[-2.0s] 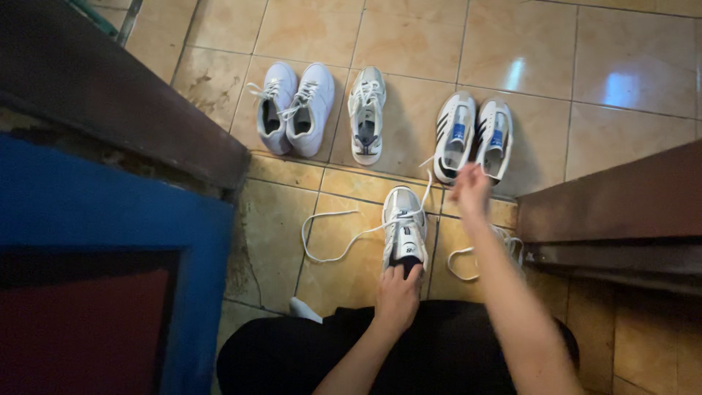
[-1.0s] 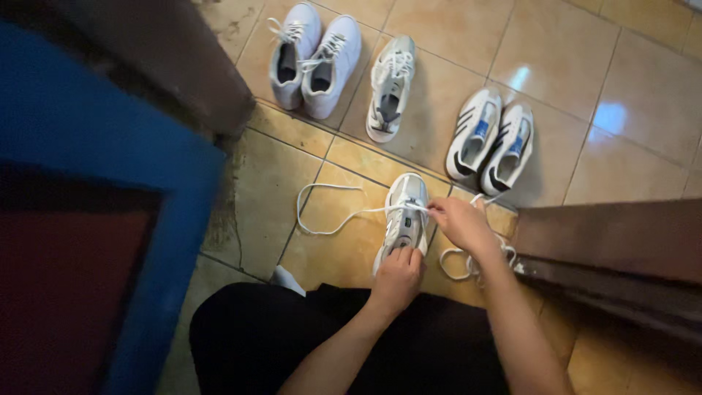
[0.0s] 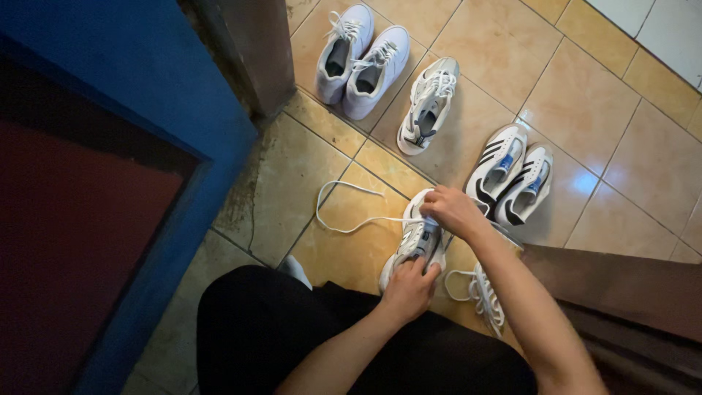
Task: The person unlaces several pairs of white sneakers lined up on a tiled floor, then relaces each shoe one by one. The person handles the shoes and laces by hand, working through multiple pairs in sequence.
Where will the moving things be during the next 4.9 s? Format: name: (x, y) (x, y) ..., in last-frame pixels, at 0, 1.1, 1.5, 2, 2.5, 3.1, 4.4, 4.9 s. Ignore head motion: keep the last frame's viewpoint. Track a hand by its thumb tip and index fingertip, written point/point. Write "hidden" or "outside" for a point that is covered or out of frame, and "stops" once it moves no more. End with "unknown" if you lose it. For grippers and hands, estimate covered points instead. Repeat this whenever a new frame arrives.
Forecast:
white and grey sneaker: (417, 238) (422, 238) (423, 238) (422, 238) (427, 236) stops
white shoelace: (375, 218) (384, 219) (382, 218) (385, 218) (412, 217) (398, 216) (398, 217) (487, 216)
right hand: (429, 212)/(428, 212) (463, 184)/(460, 183) (433, 211)/(432, 211) (433, 213)/(423, 212) (504, 125)/(499, 118) (431, 186)/(425, 171) (487, 209)/(488, 206) outside/(688, 159)

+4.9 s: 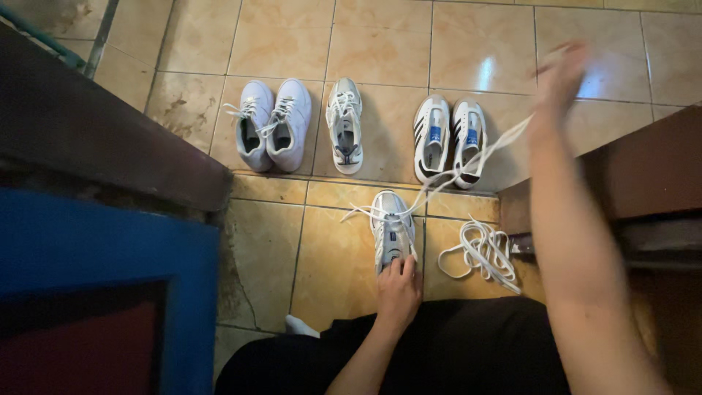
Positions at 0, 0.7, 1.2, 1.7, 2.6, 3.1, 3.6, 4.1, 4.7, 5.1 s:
white and grey sneaker: (393, 233) (393, 231) (392, 233) (393, 234) (405, 258) (399, 139) (394, 125) (396, 135) stops
white and grey sneaker: (344, 125) (344, 125) (344, 125) (344, 125) (344, 125) (344, 125) (344, 125) (344, 135) (384, 230) (396, 230)
white shoelace: (433, 187) (402, 209) (496, 127) (473, 188) (494, 255) stops
left hand: (418, 274)/(413, 260) (418, 271)/(412, 256) (420, 273)/(414, 259) (422, 274)/(412, 261) (369, 277)/(366, 275) (379, 276)/(375, 274) (382, 271)/(377, 269) (381, 270)/(376, 269) (370, 253)/(368, 253) (394, 266)/(380, 252)
right hand: (575, 46)/(559, 44) (413, 212)/(415, 210) (545, 94)/(545, 99) (501, 170)/(500, 163) (415, 334)/(414, 307) (392, 193)/(398, 183) (378, 172)/(389, 151) (349, 168)/(346, 162) (407, 297)/(395, 282) (410, 298)/(412, 277)

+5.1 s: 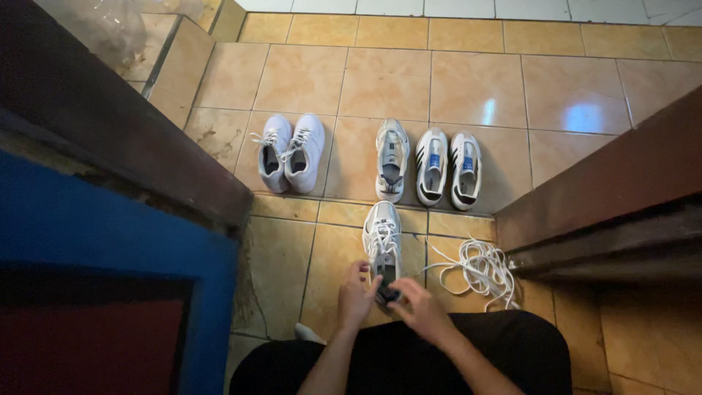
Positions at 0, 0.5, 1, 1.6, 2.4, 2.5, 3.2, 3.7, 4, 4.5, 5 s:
white and grey sneaker: (383, 250) (372, 256) (372, 254) (378, 254) (379, 257) (381, 259) (382, 260) stops
white shoelace: (383, 236) (372, 246) (372, 245) (379, 244) (378, 257) (378, 257) (378, 255) (380, 250) (380, 245) (390, 249) (383, 249)
left hand: (380, 280)/(368, 268) (399, 298)/(389, 287) (397, 296)/(390, 280) (398, 294)/(392, 281) (406, 307)/(385, 277) (406, 313)/(387, 281) (402, 307)/(395, 290) (379, 274)/(376, 266) (383, 266)/(382, 258) (355, 245)/(361, 244) (350, 273)/(350, 272)
right hand: (392, 306)/(394, 287) (378, 268)/(381, 263) (370, 271)/(380, 260) (376, 267)/(388, 257) (422, 299)/(419, 292) (420, 295)/(417, 282) (398, 235)/(396, 241) (398, 273)/(403, 258) (395, 271)/(393, 261) (438, 255)/(437, 251) (442, 258)/(456, 240)

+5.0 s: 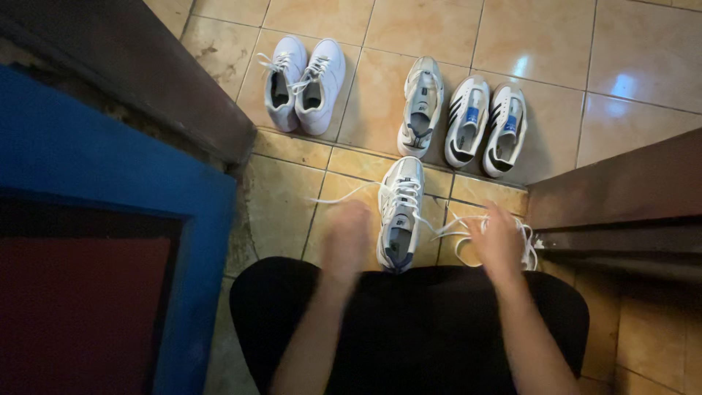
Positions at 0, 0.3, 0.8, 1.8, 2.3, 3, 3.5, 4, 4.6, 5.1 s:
white shoelace: (403, 197) (383, 196) (384, 198) (401, 192) (397, 194) (387, 187) (399, 185) (397, 189) stops
left hand: (362, 217)/(362, 217) (404, 243)/(404, 240) (408, 244)/(408, 237) (410, 245)/(410, 237) (411, 242)/(411, 239) (388, 200)/(377, 202) (390, 195)/(385, 197) (385, 201)/(384, 195) (386, 204)/(381, 204) (382, 202)/(377, 204)
right hand: (466, 218)/(487, 201) (401, 204)/(398, 198) (404, 190)/(402, 185) (412, 162)/(411, 164) (397, 153)/(398, 153) (403, 213)/(408, 199) (413, 216)/(412, 196) (382, 228)/(394, 217) (384, 223)/(395, 209) (389, 220)/(395, 206)

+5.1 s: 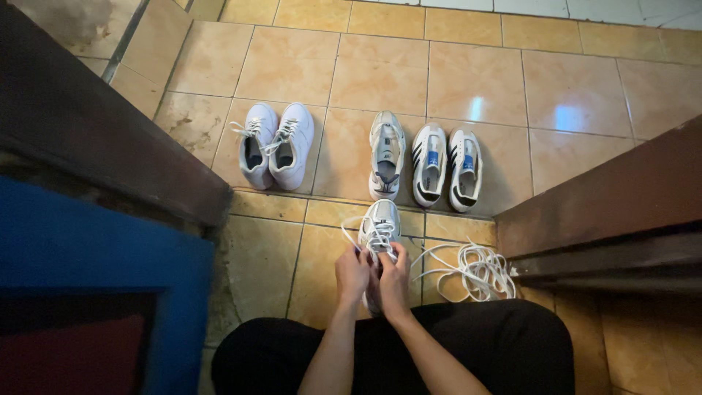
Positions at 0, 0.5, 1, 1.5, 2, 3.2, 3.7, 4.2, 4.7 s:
white shoelace: (375, 234) (376, 233) (381, 230) (374, 229) (388, 233) (385, 233) (390, 232) (373, 237) (387, 229)
left hand: (365, 247)/(361, 250) (368, 249)/(367, 247) (342, 248)/(318, 237) (391, 276)/(393, 263) (390, 274)/(390, 266) (394, 272)/(391, 268) (397, 275)/(394, 269) (424, 308)/(393, 270) (424, 304)/(396, 261)
right hand: (374, 265)/(378, 250) (372, 256)/(380, 252) (393, 247)/(394, 246) (391, 231)/(394, 229) (407, 223)/(410, 220) (408, 239)/(407, 238) (470, 184)/(473, 186) (399, 236)/(387, 232) (425, 218)/(424, 215)

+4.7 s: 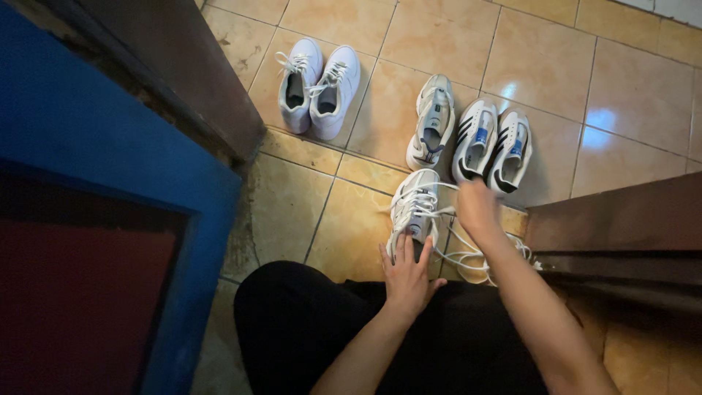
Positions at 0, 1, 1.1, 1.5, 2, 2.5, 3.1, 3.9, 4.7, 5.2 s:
left hand: (445, 283)/(428, 236) (422, 258)/(406, 228) (424, 257)/(407, 226) (424, 259)/(408, 228) (422, 261)/(403, 230) (419, 259)/(399, 227) (420, 256)/(407, 228) (420, 257)/(405, 230) stops
right hand: (461, 200)/(461, 197) (429, 196)/(423, 188) (423, 205)/(419, 205) (448, 181)/(441, 172) (442, 154)/(443, 156) (409, 199)/(411, 199) (433, 196)/(436, 190) (441, 190)/(443, 186) (463, 177)/(466, 170) (433, 215)/(442, 227)

